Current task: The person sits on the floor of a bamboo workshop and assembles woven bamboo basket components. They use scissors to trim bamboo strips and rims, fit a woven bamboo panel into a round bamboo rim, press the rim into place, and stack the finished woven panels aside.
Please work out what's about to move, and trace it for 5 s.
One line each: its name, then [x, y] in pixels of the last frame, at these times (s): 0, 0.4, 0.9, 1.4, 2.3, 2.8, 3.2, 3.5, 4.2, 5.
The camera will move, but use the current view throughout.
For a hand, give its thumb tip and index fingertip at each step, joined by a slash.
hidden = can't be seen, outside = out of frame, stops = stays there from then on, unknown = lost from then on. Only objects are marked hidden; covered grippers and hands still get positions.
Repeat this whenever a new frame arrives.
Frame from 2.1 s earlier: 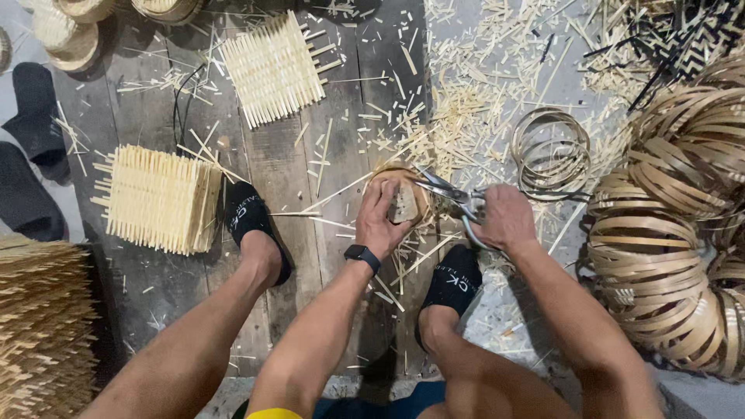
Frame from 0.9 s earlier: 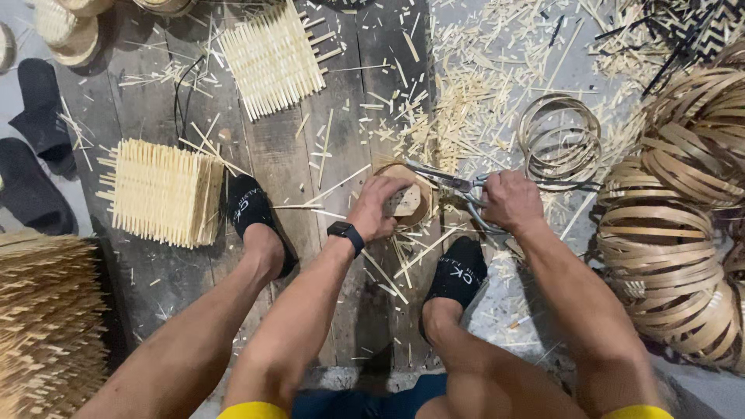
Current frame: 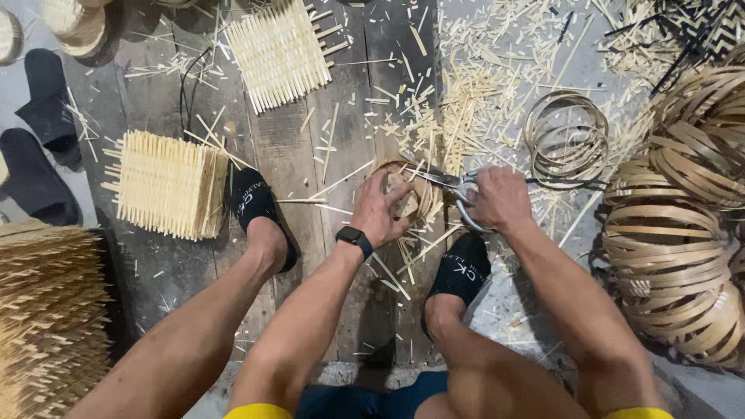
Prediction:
large metal scissors: [454, 183] [450, 183] [451, 185] [456, 180] [454, 190] [497, 167] [486, 158] stops
round wooden mold with block handle: [402, 194] [399, 194] [401, 193] [397, 194] [401, 197] [396, 197] [414, 215] [411, 220] [410, 205] [425, 207]
small round woven bamboo tray: [399, 193] [398, 193] [398, 194] [394, 195] [396, 197] [394, 196] [414, 208] [408, 217] [409, 211] [408, 197]
left hand: [404, 221]/[411, 186] [410, 213]/[418, 191] [395, 208]/[395, 172] [390, 208]/[407, 177] [389, 218]/[416, 189] [381, 182]/[374, 161] [403, 184]/[403, 178] [399, 185]/[399, 183] [386, 209]/[388, 205] [406, 194]/[401, 186]
right hand: [468, 192]/[484, 179] [466, 201]/[485, 189] [463, 197]/[483, 184] [464, 201]/[488, 179] [466, 211]/[492, 192] [491, 189]/[529, 176] [430, 198]/[430, 194] [431, 198]/[433, 197] [438, 204]/[434, 209] [412, 218]/[427, 193]

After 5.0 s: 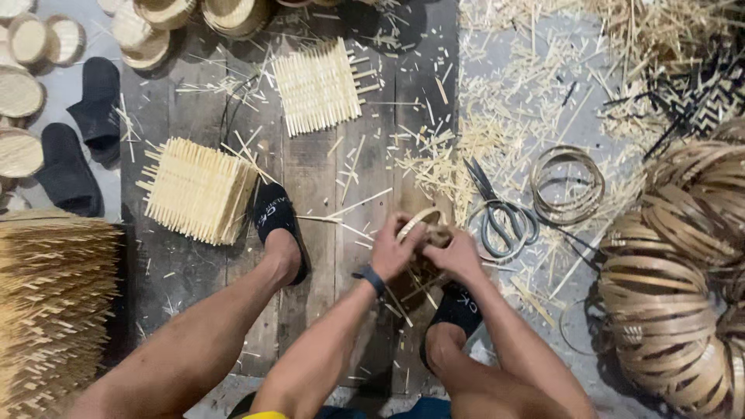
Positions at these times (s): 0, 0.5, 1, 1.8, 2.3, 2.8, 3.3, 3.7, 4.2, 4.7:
round wooden mold with block handle: [433, 242] [436, 247] [436, 250] [412, 231] [412, 237] hidden hidden hidden hidden hidden
small round woven bamboo tray: [419, 230] [379, 227] outside stops
woven bamboo panel: [317, 87] [317, 87] [317, 87] [317, 87] [326, 89] [416, 223] [410, 229] stops
thin bamboo rim ring: hidden hidden hidden hidden hidden hidden hidden hidden [525, 209] [467, 290]
left hand: [418, 227]/[413, 220] [371, 182]/[369, 190] [388, 117]/[390, 122] [341, 149]/[337, 125] [336, 133]/[329, 140] [432, 260]/[424, 249] [373, 229]/[367, 226] [365, 229]/[351, 212] [451, 243]/[455, 224] [444, 254]/[457, 238]
right hand: [421, 250]/[436, 229] [452, 245]/[447, 244] [449, 245]/[444, 246] [436, 245]/[432, 245] [451, 259]/[442, 261] [441, 237]/[444, 231] [435, 231]/[442, 224] [502, 228]/[512, 227] [542, 230]/[542, 228] [472, 266]/[485, 244]

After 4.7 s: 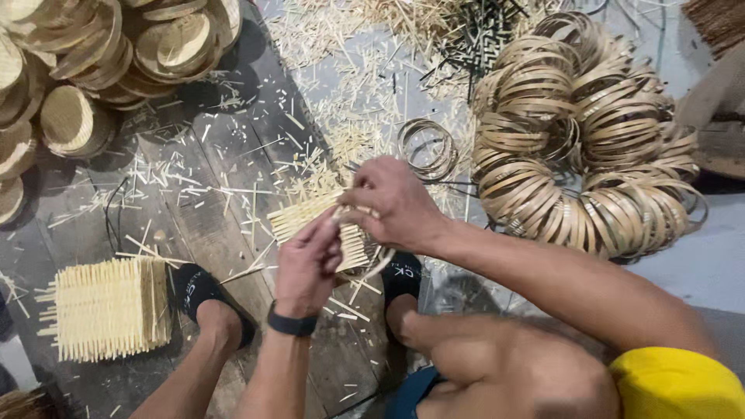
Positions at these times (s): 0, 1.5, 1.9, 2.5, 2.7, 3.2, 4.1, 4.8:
thin bamboo rim ring: [359, 242] [309, 232] [311, 232] [324, 233] [323, 232] [328, 232] [335, 234] [339, 240]
left hand: [330, 225]/[338, 210] [266, 205]/[273, 219] [268, 205]/[266, 225] [297, 240]/[290, 237] [297, 239]/[289, 235] [301, 237]/[295, 233] [323, 215]/[322, 204] [329, 207]/[326, 206]
right hand: [345, 219]/[346, 197] [319, 183]/[330, 202] [322, 180]/[335, 197] [348, 217]/[352, 210] [348, 217]/[351, 211] [352, 217]/[356, 213] [336, 248]/[341, 264] [349, 244]/[356, 250]

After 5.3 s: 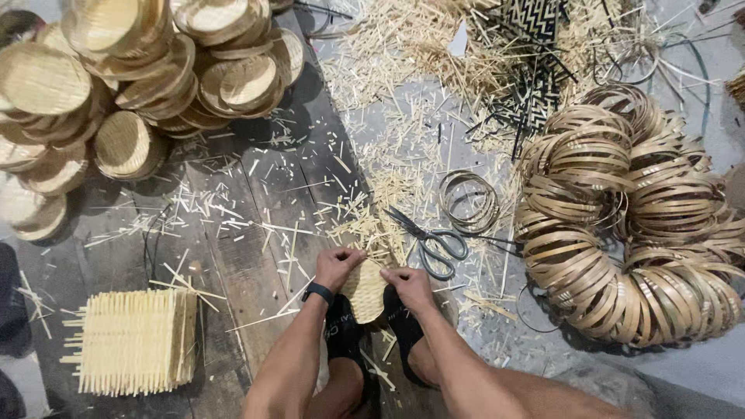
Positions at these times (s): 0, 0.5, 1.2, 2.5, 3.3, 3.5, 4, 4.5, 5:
large metal scissors: [421, 236] [421, 236] [421, 236] [406, 260] [407, 254] [408, 257] [413, 258] [411, 258] [406, 255]
woven bamboo panel: [368, 286] [373, 278] [368, 264] [361, 266] [356, 269] stops
thin bamboo rim ring: [368, 289] [371, 279] [364, 263] [362, 267] [357, 269] stops
left hand: [363, 252]/[361, 255] [370, 287]/[365, 251] [351, 266]/[358, 255] [379, 285]/[355, 255] [367, 284]/[350, 260] [360, 287]/[350, 260] [376, 293]/[360, 263] [375, 292]/[372, 267] [374, 287]/[354, 254]
right hand: [384, 270]/[387, 273] [381, 298]/[380, 305] [419, 232]/[423, 240] [415, 274]/[430, 255] [423, 263]/[437, 247] stops

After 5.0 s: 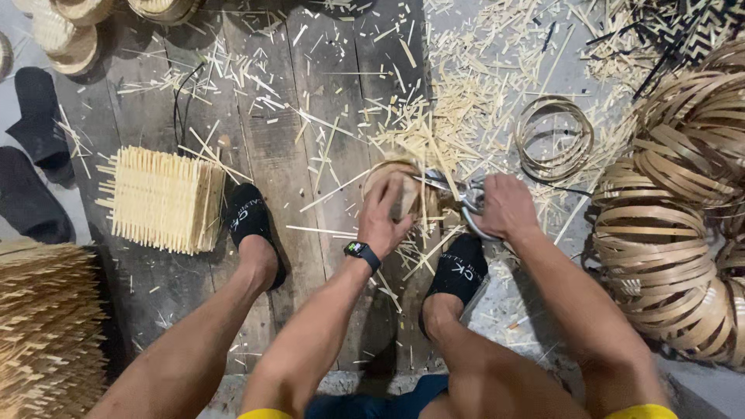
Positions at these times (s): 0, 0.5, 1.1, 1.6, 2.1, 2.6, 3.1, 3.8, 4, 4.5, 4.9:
large metal scissors: [456, 190] [447, 187] [451, 187] [443, 184] [486, 172] [478, 160] stops
round wooden mold with block handle: [397, 194] [402, 198] [395, 198] [394, 202] [392, 200] [402, 217] [396, 204] [401, 217] [393, 221] [428, 231] [420, 228]
woven bamboo panel: [395, 193] [400, 197] [392, 197] [393, 201] [394, 198] [404, 211] [396, 207] [393, 211] [387, 213] [362, 215] outside
thin bamboo rim ring: [395, 193] [400, 197] [392, 197] [393, 201] [394, 198] [404, 211] [396, 207] [393, 211] [387, 213] [362, 215] outside
left hand: [411, 216]/[399, 175] [403, 222]/[412, 181] [402, 218]/[413, 196] [385, 223]/[410, 205] [374, 176]/[371, 173] [395, 182]/[395, 178] [376, 229]/[383, 217] [382, 202]/[384, 197] [372, 193]/[375, 197] [346, 184]/[343, 181] [266, 41]/[282, 35]
right hand: [474, 201]/[493, 192] [471, 202]/[489, 192] [478, 203]/[487, 191] [463, 203]/[484, 189] [488, 201]/[518, 185] [426, 200]/[431, 203] [421, 213]/[425, 218] [393, 224]/[409, 210] [390, 221]/[404, 203] [432, 219]/[421, 213] [430, 217]/[423, 214]

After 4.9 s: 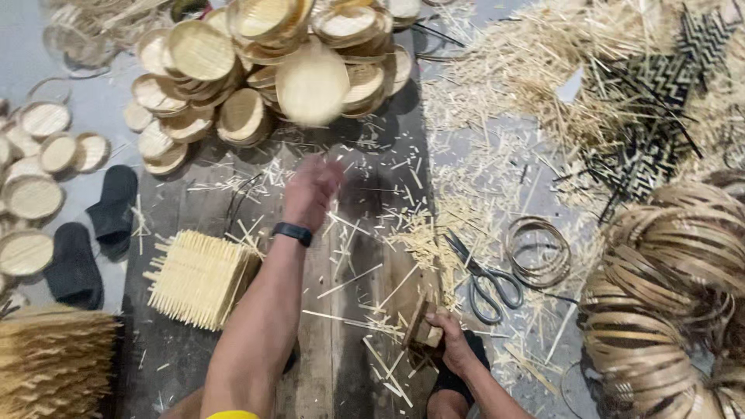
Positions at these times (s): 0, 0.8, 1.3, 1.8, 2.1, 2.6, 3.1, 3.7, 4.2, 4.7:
round wooden mold with block handle: [423, 327] [392, 300] [388, 294] [388, 294] [388, 294] [388, 294] [388, 294] hidden hidden hidden
woven bamboo panel: [312, 84] [298, 59] [298, 59] hidden hidden hidden hidden hidden hidden hidden
thin bamboo rim ring: [312, 84] [298, 59] [298, 59] hidden hidden hidden hidden hidden hidden hidden
woven bamboo panel: hidden [199, 271] [199, 271] [199, 263] [244, 244] [256, 245] [331, 225] [389, 297] [383, 306] [383, 306]
woven bamboo panel: hidden hidden hidden hidden [244, 250] [262, 254] stops
left hand: [314, 171]/[325, 167] [305, 271]/[299, 263] [218, 272]/[202, 261] [229, 288]/[209, 287] [241, 285]/[249, 275] [252, 266]/[254, 260] [335, 283]/[328, 285] [366, 304]/[359, 302] [353, 303]/[329, 287] [327, 290]/[305, 273]
right hand: [432, 317]/[426, 314] [412, 297]/[407, 290] [423, 292]/[417, 290] [437, 297]/[426, 301] [432, 303]/[424, 311] [434, 304]/[425, 311] [447, 284]/[428, 288] [419, 301]/[424, 299] [534, 282]/[541, 279] [558, 276]/[565, 278]

